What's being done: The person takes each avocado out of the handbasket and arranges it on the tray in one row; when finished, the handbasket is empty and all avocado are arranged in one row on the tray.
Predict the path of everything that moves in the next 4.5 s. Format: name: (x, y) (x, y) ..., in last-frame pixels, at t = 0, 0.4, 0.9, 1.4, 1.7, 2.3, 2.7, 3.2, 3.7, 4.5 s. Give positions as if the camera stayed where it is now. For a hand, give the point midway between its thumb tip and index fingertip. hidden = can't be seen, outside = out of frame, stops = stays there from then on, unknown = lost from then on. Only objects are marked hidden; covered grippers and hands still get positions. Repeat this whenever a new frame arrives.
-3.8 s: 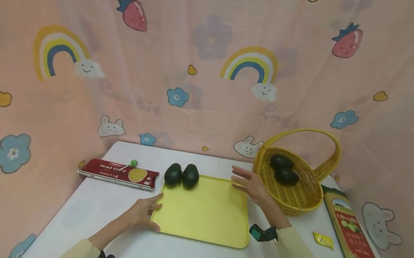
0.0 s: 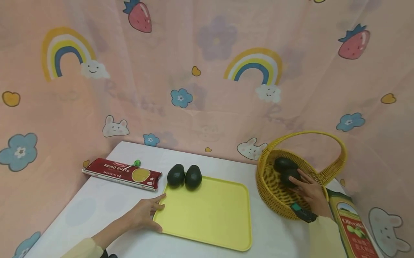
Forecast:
dark green avocado: (290, 178) (292, 179) (291, 179) (289, 177) (288, 177) (285, 178) (278, 179) (265, 179) (246, 183) (232, 186)
right hand: (297, 181) (301, 175) (299, 174) (299, 173) (298, 173) (295, 176) (288, 176) (275, 178) (257, 182) (242, 184)

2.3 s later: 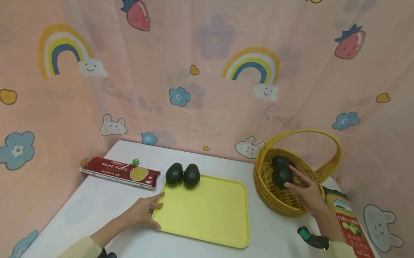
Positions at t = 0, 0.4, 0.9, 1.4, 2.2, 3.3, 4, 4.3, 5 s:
dark green avocado: (282, 176) (275, 177) (263, 177) (245, 182) (230, 184) (217, 181) (213, 180) (211, 179) (208, 179)
right hand: (292, 174) (285, 175) (273, 176) (255, 181) (240, 183) (224, 177) (222, 177) (220, 177) (217, 176)

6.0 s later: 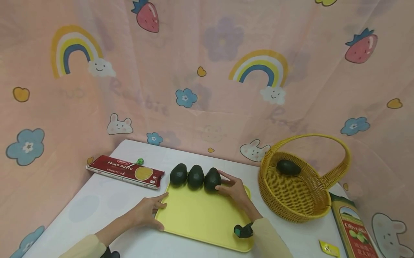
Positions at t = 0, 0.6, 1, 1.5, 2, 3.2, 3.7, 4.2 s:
right hand: (223, 178) (232, 178) (240, 180) (264, 179) (296, 172) unknown

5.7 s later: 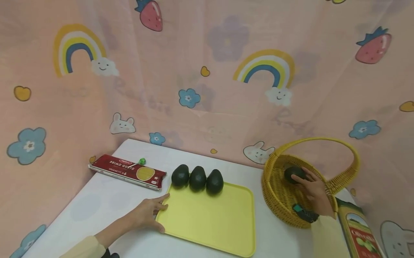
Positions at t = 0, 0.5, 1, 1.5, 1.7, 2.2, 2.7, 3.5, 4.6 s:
dark green avocado: (295, 175) (294, 178) (293, 180) (293, 181) (292, 182) (289, 185) (279, 187) (262, 191) (242, 197)
right hand: (302, 170) (301, 173) (300, 176) (300, 178) (301, 179) (295, 183) (287, 186) (270, 191) (252, 195)

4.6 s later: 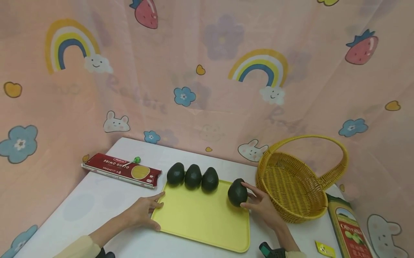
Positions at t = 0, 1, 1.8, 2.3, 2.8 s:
dark green avocado: (237, 193) (231, 186) (227, 184) stops
right hand: (246, 192) (240, 184) stops

